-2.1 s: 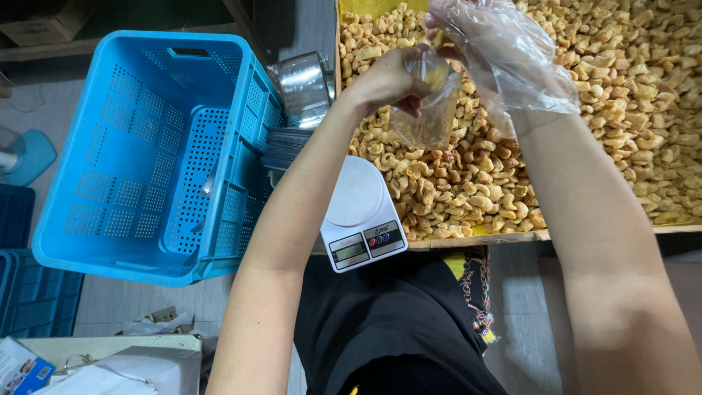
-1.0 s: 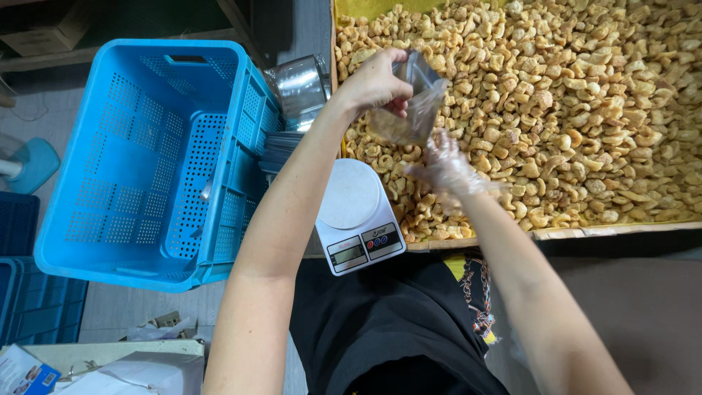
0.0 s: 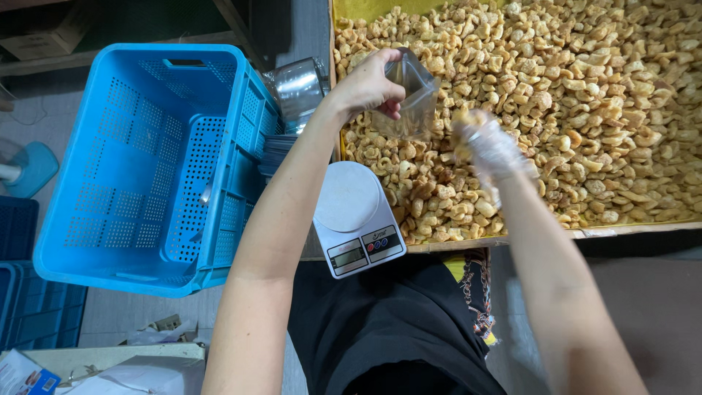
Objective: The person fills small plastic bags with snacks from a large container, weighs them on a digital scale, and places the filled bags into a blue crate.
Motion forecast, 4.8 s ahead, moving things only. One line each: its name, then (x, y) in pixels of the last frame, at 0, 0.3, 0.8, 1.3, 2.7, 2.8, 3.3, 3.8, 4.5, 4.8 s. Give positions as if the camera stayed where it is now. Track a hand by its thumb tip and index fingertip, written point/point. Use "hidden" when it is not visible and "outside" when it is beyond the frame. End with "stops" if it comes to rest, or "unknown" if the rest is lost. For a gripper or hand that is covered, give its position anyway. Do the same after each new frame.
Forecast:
clear and silver zip pouch: (408, 97) (434, 105) (439, 98) (432, 102) (412, 111) (412, 110) (418, 114) (418, 113) (403, 108) (401, 107)
handful of golden snacks: (465, 123) (492, 25) (461, 47) hidden hidden hidden hidden hidden hidden hidden
handful of golden snacks: hidden hidden hidden hidden (464, 152) (468, 128) (429, 57) hidden hidden hidden
left hand: (398, 100)/(397, 57) (436, 95)/(436, 62) (443, 84)/(440, 50) (437, 84)/(431, 56) (404, 109)/(405, 71) (404, 109)/(403, 71) (419, 102)/(417, 73) (418, 89)/(416, 62) (396, 82)/(395, 56) (396, 86)/(395, 58)
right hand: (450, 120)/(449, 127) outside/(491, 7) outside (447, 51)/(443, 19) (461, 158)/(454, 149) (462, 121)/(457, 121) (447, 8)/(442, 12) (423, 64)/(427, 42) (480, 114)/(470, 95) (418, 179)/(437, 145)

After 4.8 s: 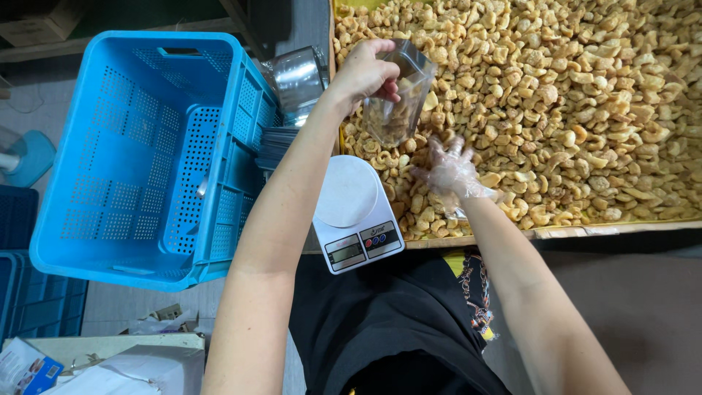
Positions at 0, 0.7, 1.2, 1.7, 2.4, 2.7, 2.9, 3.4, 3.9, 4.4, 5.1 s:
clear and silver zip pouch: (399, 95) (398, 99) (420, 102) (422, 102) (419, 103) (416, 104) (398, 102) (333, 165) (321, 169) stops
handful of golden snacks: hidden (421, 170) (430, 53) (433, 62) hidden hidden hidden hidden hidden hidden hidden
left hand: (394, 73)/(393, 44) (389, 86)/(391, 51) (416, 89)/(419, 53) (411, 90)/(410, 51) (415, 88)/(422, 62) (407, 91)/(416, 54) (385, 91)/(393, 51) (320, 164)/(316, 120) (314, 161)/(306, 124) (256, 154)/(242, 116) (278, 199)/(217, 137)
right hand: (416, 170)/(436, 135) (422, 172)/(414, 162) (448, 71)/(423, 33) (424, 21)/(419, 1) (451, 55)/(416, 57) (472, 26)/(439, 26) (471, 91)/(450, 85) (423, 168)/(420, 147) (414, 180)/(414, 162) (423, 178)/(421, 165) (399, 123)/(404, 96)

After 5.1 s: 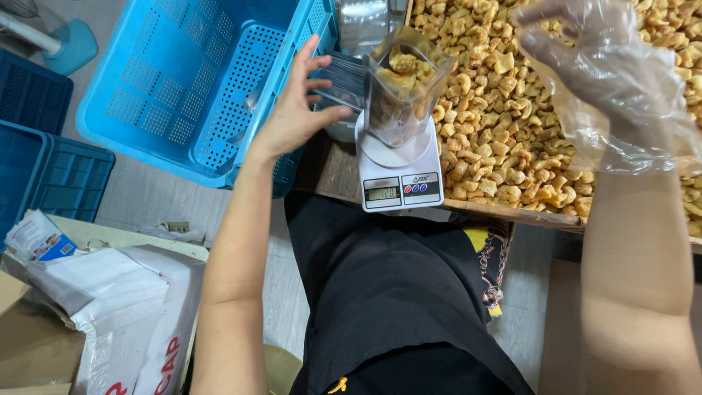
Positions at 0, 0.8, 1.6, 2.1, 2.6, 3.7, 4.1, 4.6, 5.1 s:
clear and silver zip pouch: (403, 90) (471, 29) (556, 46) (530, 54) (530, 49) (530, 26) (536, 20) (538, 17) (529, 21)
left hand: (350, 115)/(309, 33) outside outside outside outside outside outside outside outside
right hand: (518, 45)/(528, 19) (496, 114)/(475, 104) (553, 104)/(536, 93) (544, 106)/(525, 98) (541, 109)/(528, 99) (524, 103)/(507, 96) (532, 99)/(514, 90) (527, 101)/(509, 92) (536, 94)/(512, 84)

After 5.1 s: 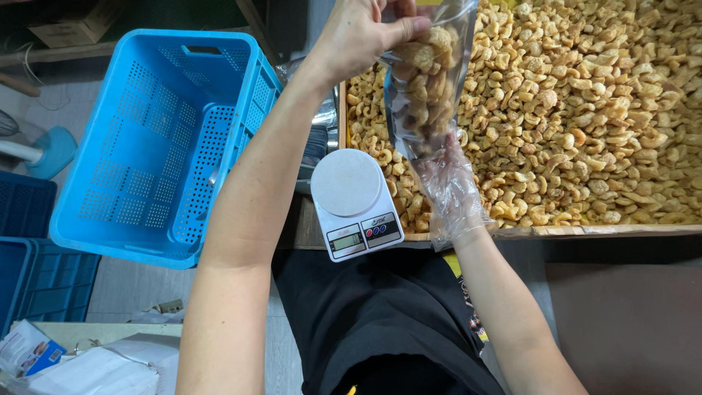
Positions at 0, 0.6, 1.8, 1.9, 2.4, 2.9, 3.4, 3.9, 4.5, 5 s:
clear and silver zip pouch: (426, 79) (397, 90) (374, 264) (375, 264) (373, 269) (374, 266) (346, 275) (130, 148) (268, 143) (283, 146)
left hand: (425, 27)/(408, 30) (400, 26)/(388, 18) (354, 221)/(358, 191) (357, 218)/(361, 192) (376, 208)/(375, 204) (333, 216)/(325, 213) (331, 227)/(334, 225) (98, 128)/(93, 118) (250, 116)/(247, 111) (275, 136)/(275, 133)
right hand: (454, 132)/(434, 125) (451, 143)/(421, 138) (391, 203)/(394, 203) (394, 204)/(393, 204) (384, 206)/(385, 205) (393, 205)/(394, 203) (351, 215)/(352, 206) (389, 151)/(391, 128) (269, 102)/(258, 92) (272, 123)/(269, 123)

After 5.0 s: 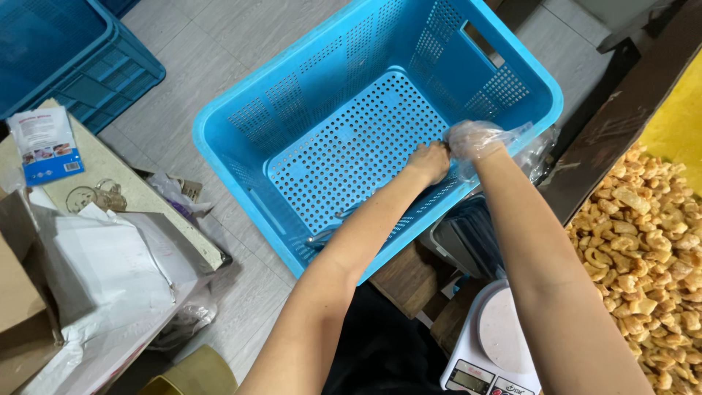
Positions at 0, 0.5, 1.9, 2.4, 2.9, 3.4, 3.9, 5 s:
clear and silver zip pouch: (441, 176) (422, 178) hidden hidden hidden hidden hidden hidden
clear and silver zip pouch: hidden hidden (490, 245) (680, 347) (698, 338) (647, 317) (678, 318) (698, 369)
left hand: (442, 158)/(442, 152) (448, 170)/(434, 137) (495, 248)/(493, 240) (640, 367)/(630, 355) (645, 365)/(644, 367) (623, 342)/(644, 349) (585, 323)/(634, 298) (614, 283)/(604, 282)
right hand: (457, 151)/(452, 145) (464, 142)/(450, 124) (582, 319)/(582, 293) outside/(673, 394) (665, 387)/(651, 374) (656, 374)/(643, 365) (675, 375)/(657, 363) outside

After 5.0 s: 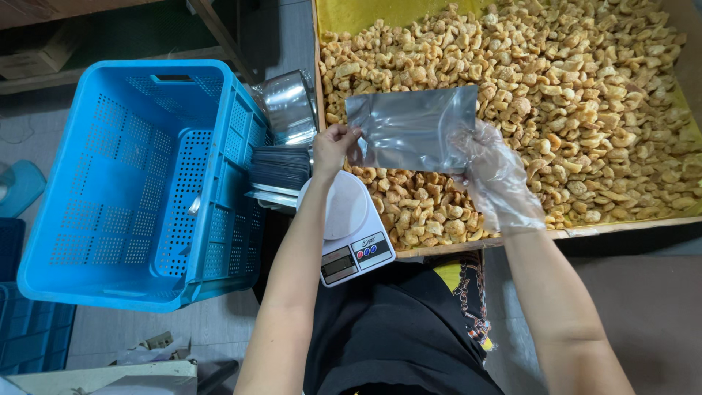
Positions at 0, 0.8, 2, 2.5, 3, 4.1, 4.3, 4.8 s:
clear and silver zip pouch: (411, 129) (426, 129) (413, 122) (412, 123) (431, 129) (433, 125) (432, 122) (418, 122)
left hand: (359, 131)/(358, 135) (357, 132)/(361, 139) (389, 128)/(416, 97) (390, 127)/(418, 92) (418, 130)/(427, 97) (442, 117)/(447, 84) (435, 119)/(436, 82) (414, 123)/(412, 88)
right hand: (465, 136)/(458, 130) (477, 126)/(477, 122) (512, 141)/(567, 129) (502, 155)/(525, 135) (546, 99)/(528, 110) (462, 38)/(462, 36) (510, 50)/(500, 55) (471, 164)/(505, 134)

